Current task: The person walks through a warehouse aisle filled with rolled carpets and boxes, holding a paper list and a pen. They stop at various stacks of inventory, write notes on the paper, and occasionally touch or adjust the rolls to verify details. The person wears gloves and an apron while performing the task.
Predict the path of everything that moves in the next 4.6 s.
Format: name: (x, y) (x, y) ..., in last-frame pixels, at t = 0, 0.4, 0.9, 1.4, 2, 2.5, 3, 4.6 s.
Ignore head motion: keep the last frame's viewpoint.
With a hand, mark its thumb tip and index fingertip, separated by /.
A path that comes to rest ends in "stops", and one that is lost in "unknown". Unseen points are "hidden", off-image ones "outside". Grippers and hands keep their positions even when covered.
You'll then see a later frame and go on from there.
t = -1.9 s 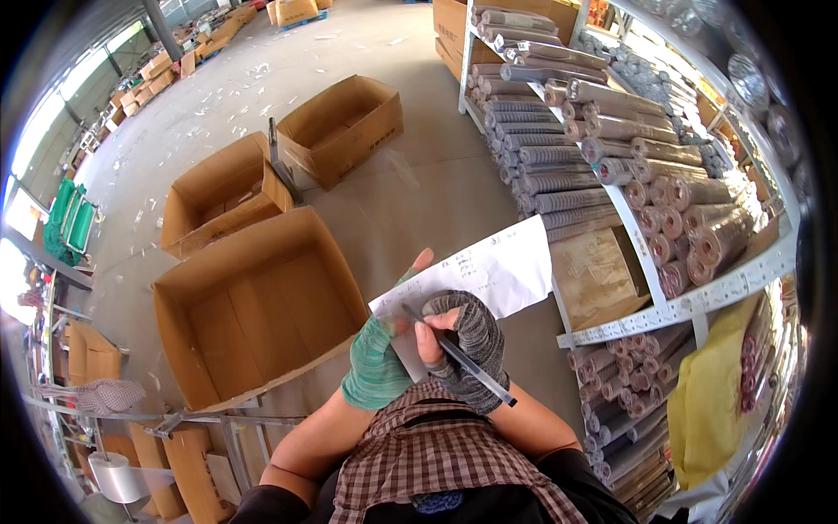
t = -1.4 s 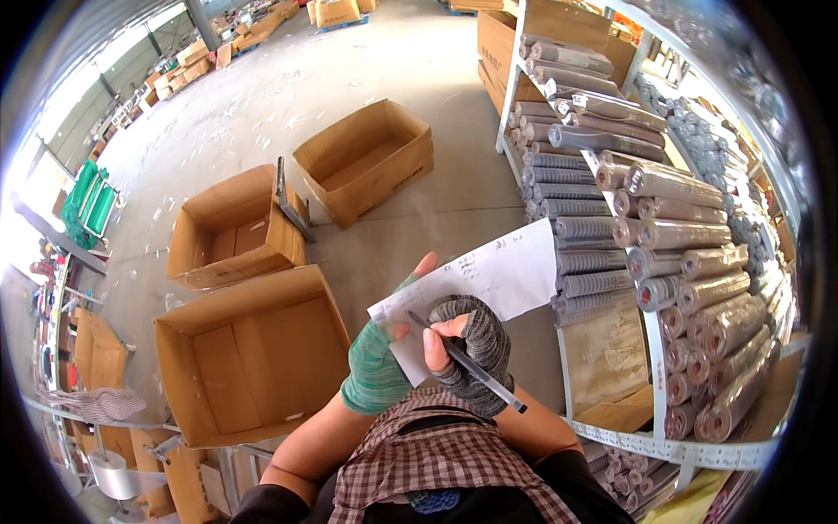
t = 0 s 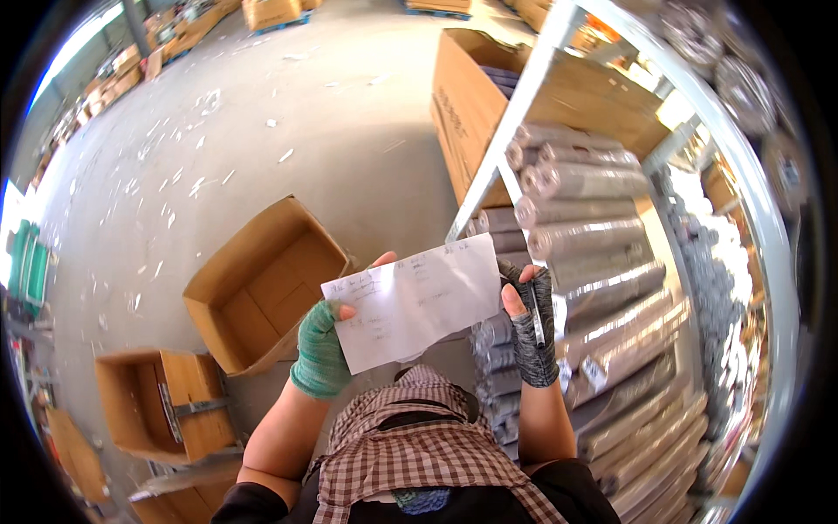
white paper list: (415, 301) (395, 195) (363, 86) (327, 36) (229, 59) (177, 59) (145, 70) (99, 90)
black pen: (536, 312) (492, 187) (423, 75) (371, 25) (252, 40) (206, 63) (182, 78) (163, 74)
left hand: (347, 311)/(389, 259) (341, 180)/(363, 164) (333, 102)/(337, 109) (306, 46)/(305, 52) (225, 62)/(226, 66) (171, 65)/(172, 68) (141, 74)/(142, 76) (96, 94)/(97, 96)
right hand: (503, 290)/(522, 281) (456, 181)/(473, 170) (400, 77)/(411, 70) (353, 29)/(362, 25) (244, 46)/(245, 44) (322, 75)/(325, 76) (182, 80)/(183, 80) (162, 77)/(163, 77)

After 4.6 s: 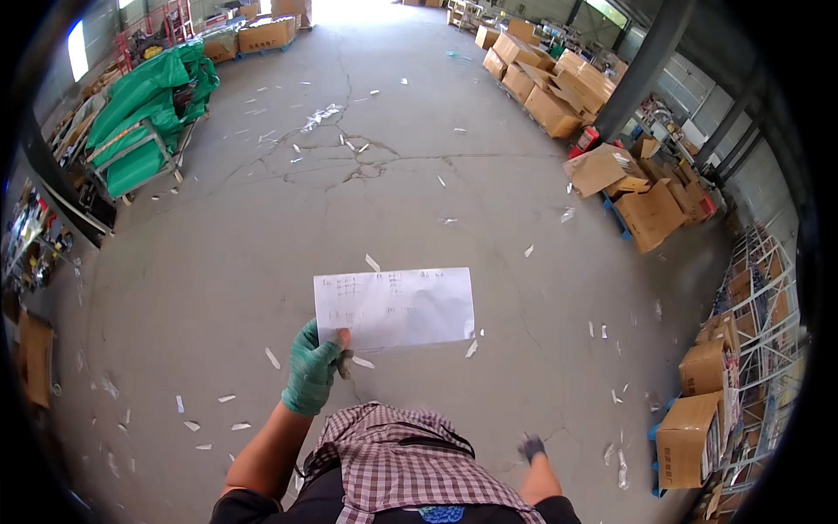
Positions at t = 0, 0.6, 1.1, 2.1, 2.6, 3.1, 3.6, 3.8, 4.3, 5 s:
white paper list: (394, 308) (430, 112) (423, 55) (419, 28) (426, 21) (419, 6) (413, 1) (414, 2) (402, 2) outside
black pen: (526, 440) (483, 219) (474, 158) hidden hidden hidden hidden hidden (410, 16) (406, 8)
left hand: (344, 333)/(347, 329) (407, 113)/(405, 118) (407, 53)/(406, 58) (407, 25)/(407, 28) (415, 18)/(415, 20) (410, 6)/(412, 4) (407, 1)/outside (407, 2)/(408, 0) (397, 1)/outside outside
right hand: (513, 452)/(517, 443) (477, 215)/(482, 221) (468, 155)/(472, 160) (424, 49)/(423, 52) (454, 84)/(459, 89) (429, 37)/(431, 40) (436, 49)/(439, 52) (437, 48)/(440, 51) (410, 14)/(411, 16) (420, 25)/(422, 27)

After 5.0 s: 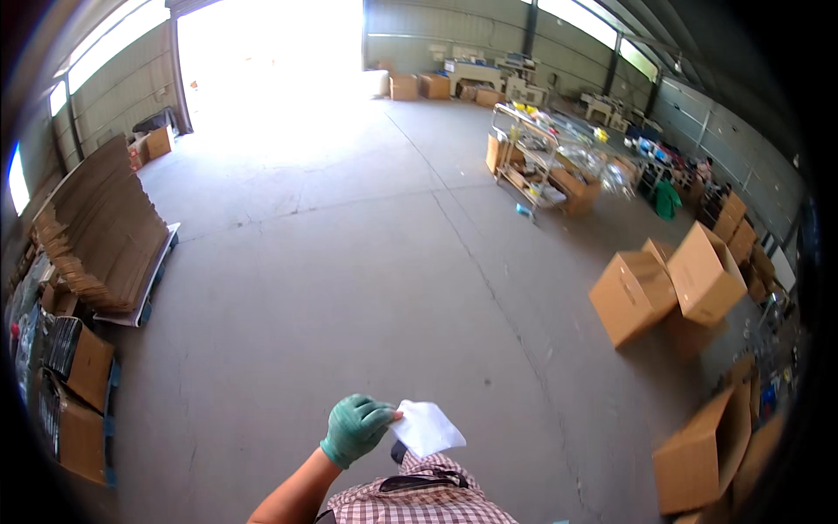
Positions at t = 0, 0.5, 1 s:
white paper list: (427, 428) (358, 235) (409, 134)
black pen: (436, 363) (419, 224) hidden
left hand: (390, 419)/(395, 417) (347, 228)/(349, 221) (399, 135)/(401, 131)
right hand: (520, 513)/(525, 517) (415, 222)/(418, 227) (423, 212)/(425, 217)

